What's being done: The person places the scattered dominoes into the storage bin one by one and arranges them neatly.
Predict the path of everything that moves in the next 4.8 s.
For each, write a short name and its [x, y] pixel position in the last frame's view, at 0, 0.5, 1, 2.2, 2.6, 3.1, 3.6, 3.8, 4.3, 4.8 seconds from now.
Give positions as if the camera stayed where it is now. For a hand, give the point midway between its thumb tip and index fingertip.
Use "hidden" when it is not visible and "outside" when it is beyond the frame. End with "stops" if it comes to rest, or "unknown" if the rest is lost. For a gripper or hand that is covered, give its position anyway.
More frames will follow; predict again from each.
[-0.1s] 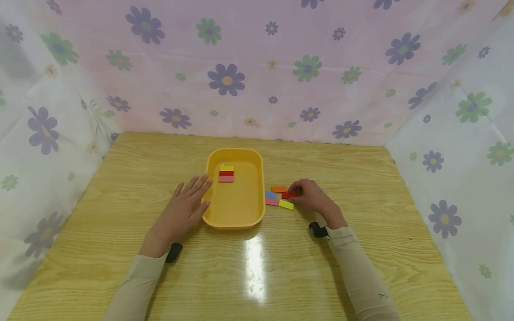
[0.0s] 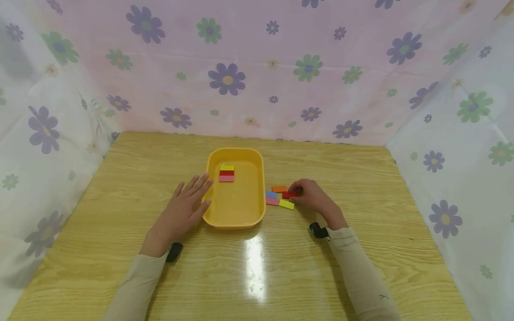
red domino: [289, 194] [292, 193] [295, 194] [287, 197] [283, 198] [264, 194] [240, 178] [231, 173] [222, 153] [224, 162]
right hand: [284, 198] [287, 195] [292, 193] [290, 195] [286, 195] [267, 192] [244, 176] [235, 170] [224, 151] [225, 158]

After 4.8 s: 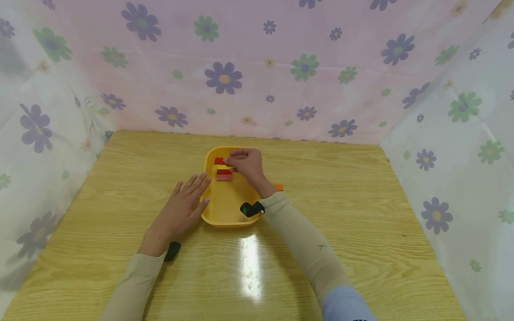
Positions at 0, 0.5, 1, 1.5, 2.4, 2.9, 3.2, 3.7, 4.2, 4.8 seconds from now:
red domino: [221, 161] [222, 182] stops
right hand: [222, 157] [220, 176] [223, 182] [223, 180] [224, 179] [226, 173] [236, 161] [266, 170] [278, 187] [278, 203]

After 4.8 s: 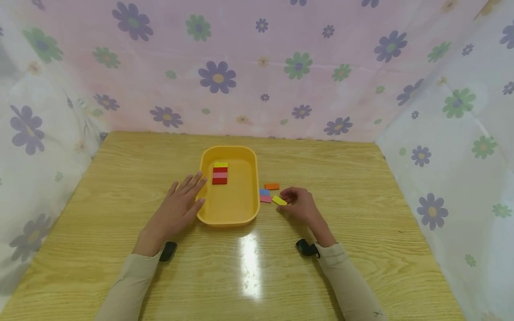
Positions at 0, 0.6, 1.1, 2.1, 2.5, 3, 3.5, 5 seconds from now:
yellow domino: [279, 201] [279, 201] [278, 201] [278, 200] [278, 197] [275, 197] [270, 195] [230, 180]
right hand: [274, 202] [273, 204] [273, 203] [273, 202] [275, 197] [274, 194] [272, 192] [231, 177]

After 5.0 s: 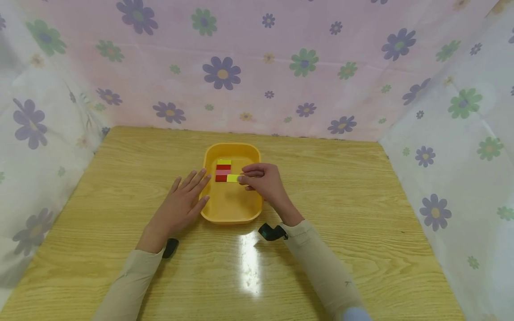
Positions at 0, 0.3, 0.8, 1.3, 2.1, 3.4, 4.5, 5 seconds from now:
yellow domino: [234, 178] [228, 174] [223, 174] [222, 186] stops
right hand: [235, 175] [228, 170] [220, 171] [223, 185] [224, 184] [223, 182] [235, 146] [264, 152]

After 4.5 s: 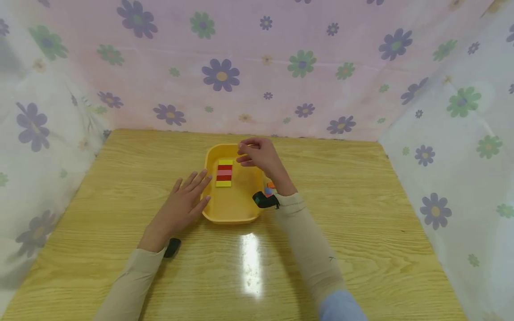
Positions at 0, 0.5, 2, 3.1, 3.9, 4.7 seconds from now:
right hand: [234, 146] [263, 153] [272, 181] [270, 187] [275, 185] [274, 189]

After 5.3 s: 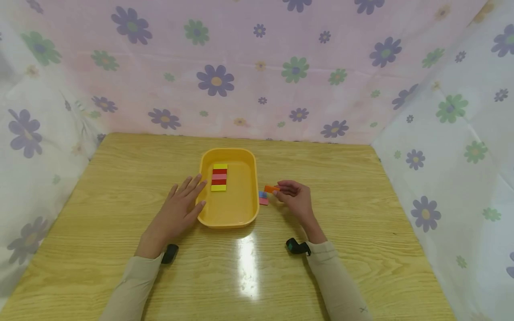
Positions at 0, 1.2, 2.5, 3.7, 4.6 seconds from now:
orange domino: [271, 189] [244, 185] [220, 176] [219, 195] [217, 194]
right hand: [270, 188] [245, 183] [219, 174] [219, 190] [218, 190]

